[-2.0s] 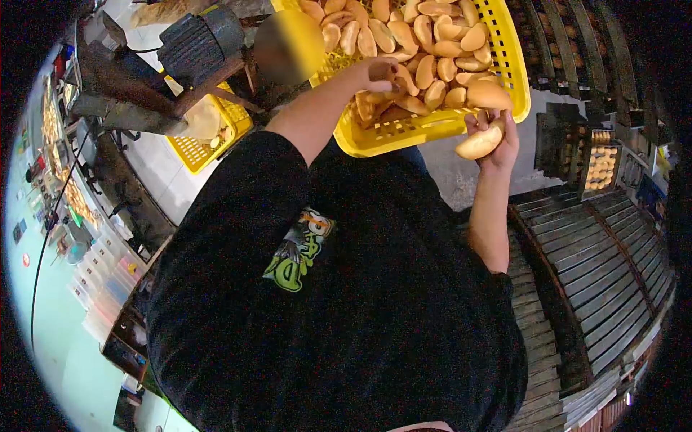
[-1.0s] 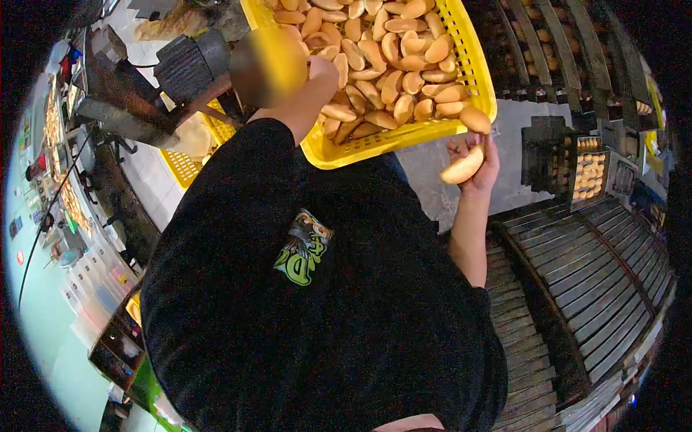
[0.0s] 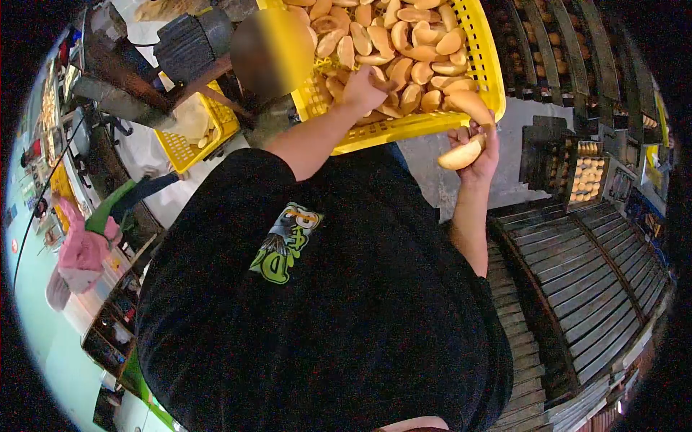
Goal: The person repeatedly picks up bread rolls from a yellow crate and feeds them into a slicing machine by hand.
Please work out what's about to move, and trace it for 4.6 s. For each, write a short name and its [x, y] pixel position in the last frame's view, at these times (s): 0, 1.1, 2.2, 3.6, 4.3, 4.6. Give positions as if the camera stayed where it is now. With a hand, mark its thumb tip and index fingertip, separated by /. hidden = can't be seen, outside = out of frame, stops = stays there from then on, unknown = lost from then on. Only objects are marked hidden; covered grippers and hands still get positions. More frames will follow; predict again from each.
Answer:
pair of golden bread rolls: [466, 131] [454, 132] [64, 66] hidden hidden hidden
pair of golden bread rolls: hidden hidden [60, 143] [59, 96] hidden hidden
left hand: [394, 90]/[375, 75] [368, 80]/[365, 67] [63, 144]/[57, 129] [56, 95]/[52, 86] [256, 94]/[253, 76] [343, 98]/[341, 97]

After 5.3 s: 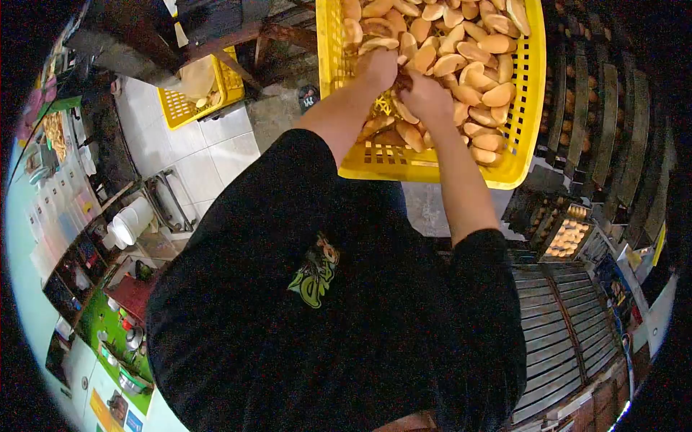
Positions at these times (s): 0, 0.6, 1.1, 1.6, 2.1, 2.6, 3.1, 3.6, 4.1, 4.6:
pair of golden bread rolls: hidden [375, 43] [228, 90] [49, 92] hidden hidden hidden hidden hidden hidden
pair of golden bread rolls: hidden hidden hidden hidden hidden hidden hidden hidden [457, 133] [441, 114]
left hand: [393, 67]/[389, 57] [390, 58]/[372, 38] [234, 90]/[240, 72] unknown
right hand: [410, 90]/[413, 81] [437, 50]/[438, 49] [384, 64]/[394, 60] [361, 26]/[383, 14] unknown

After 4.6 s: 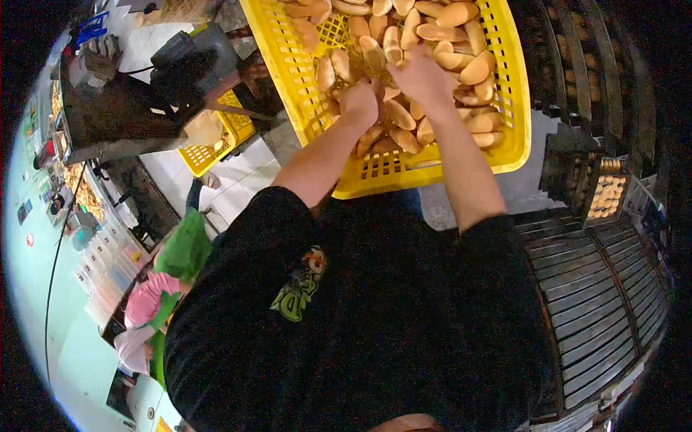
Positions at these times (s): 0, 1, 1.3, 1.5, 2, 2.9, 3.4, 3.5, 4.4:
pair of golden bread rolls: [411, 116] [374, 91] [95, 87] [46, 162] [49, 154] hidden hidden hidden hidden
pair of golden bread rolls: hidden [256, 147] [62, 203] [53, 185] [62, 171] hidden hidden hidden hidden
pair of golden bread rolls: hidden hidden hidden hidden hidden hidden [396, 125] [396, 126] [454, 156]
left hand: [380, 105]/[373, 88] [248, 177]/[252, 129] [66, 210]/[55, 192] [56, 188]/[47, 180] [63, 171]/[54, 162] [228, 129]/[225, 111] [350, 116]/[349, 108] [356, 114]/[352, 108] [362, 147]/[361, 141]
right hand: [399, 66]/[412, 61] [381, 96]/[387, 75] [91, 95]/[85, 67] [40, 154]/[32, 162] unknown

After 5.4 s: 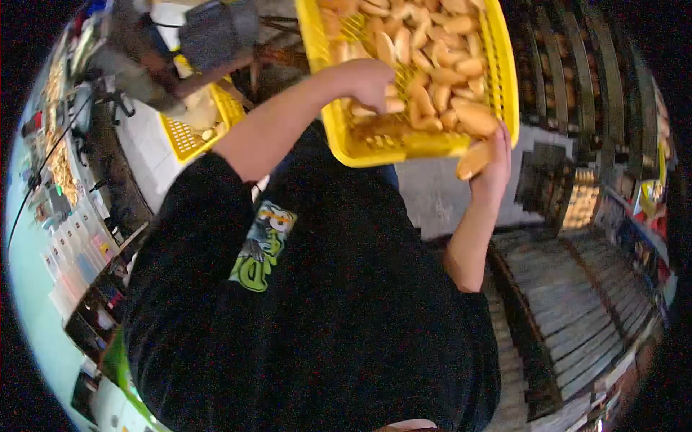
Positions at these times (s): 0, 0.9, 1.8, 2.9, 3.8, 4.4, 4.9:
pair of golden bread rolls: [475, 137] [100, 17] [85, 52] hidden hidden hidden hidden
pair of golden bread rolls: [381, 104] [71, 73] [54, 89] hidden hidden hidden hidden
pair of golden bread rolls: hidden hidden hidden hidden hidden [446, 82] [85, 32]
left hand: [378, 111]/[380, 91] [76, 78]/[65, 68] unknown

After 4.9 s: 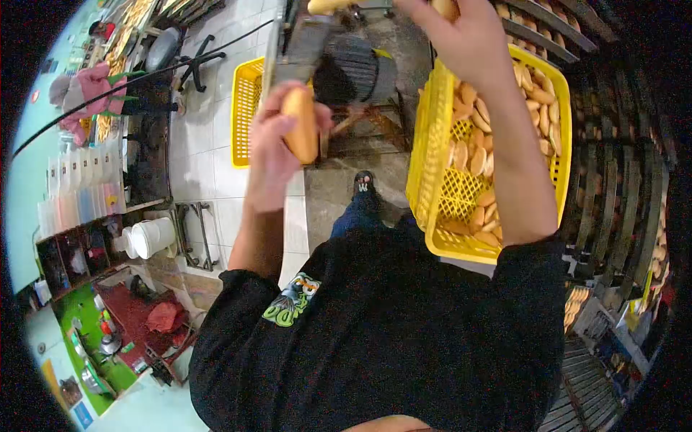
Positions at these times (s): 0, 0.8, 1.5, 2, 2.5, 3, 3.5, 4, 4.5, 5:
pair of golden bread rolls: [378, 8] [289, 22] hidden hidden hidden hidden hidden hidden hidden hidden
left hand: [298, 115]/[310, 87] [158, 49]/[166, 43] [251, 281]/[264, 276] [257, 292]/[275, 284] [262, 300]/[286, 289] [267, 307]/[297, 293] [269, 310]/[305, 295] [288, 235]/[333, 214] [362, 238]/[377, 231] [368, 174]/[386, 158]
right hand: [407, 9]/outside [298, 4]/outside [457, 212]/[463, 212] [443, 211]/[449, 209] [442, 212]/[446, 210] [446, 208]/[446, 215] [489, 213]/[464, 192] [462, 206]/[465, 199] [461, 208]/[457, 204] [462, 208]/[453, 208]

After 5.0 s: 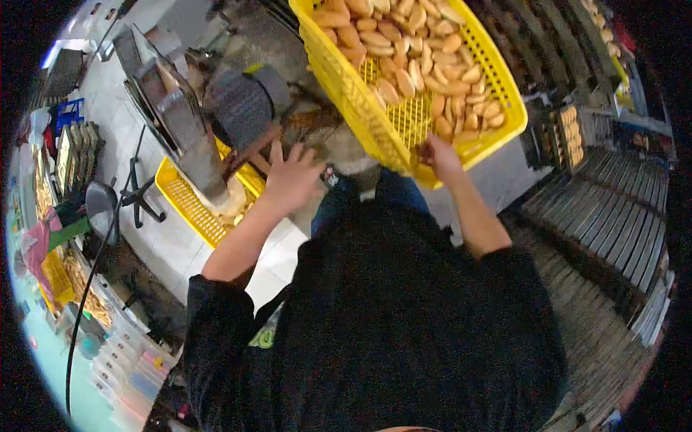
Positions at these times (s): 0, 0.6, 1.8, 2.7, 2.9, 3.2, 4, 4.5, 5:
pair of golden bread rolls: hidden hidden hidden hidden hidden [455, 103] [458, 110] [156, 46] [154, 39]
pair of golden bread rolls: hidden hidden hidden hidden hidden hidden [416, 101] [146, 202] [133, 126]
left hand: [329, 178]/[331, 151] [382, 68]/[359, 54] [377, 72]/[361, 65] [396, 87]/[390, 69] [413, 94]/[396, 84] [400, 100]/[391, 102] [428, 116]/[406, 101] [166, 198]/[139, 191] [145, 139]/[119, 125]
right hand: [427, 134]/[419, 141] outside [347, 21]/[343, 5] [436, 134]/[426, 122] [444, 137]/[438, 126] [457, 115]/[451, 102] [459, 120]/[453, 90] [141, 35]/[154, 2] [130, 47]/[136, 36]

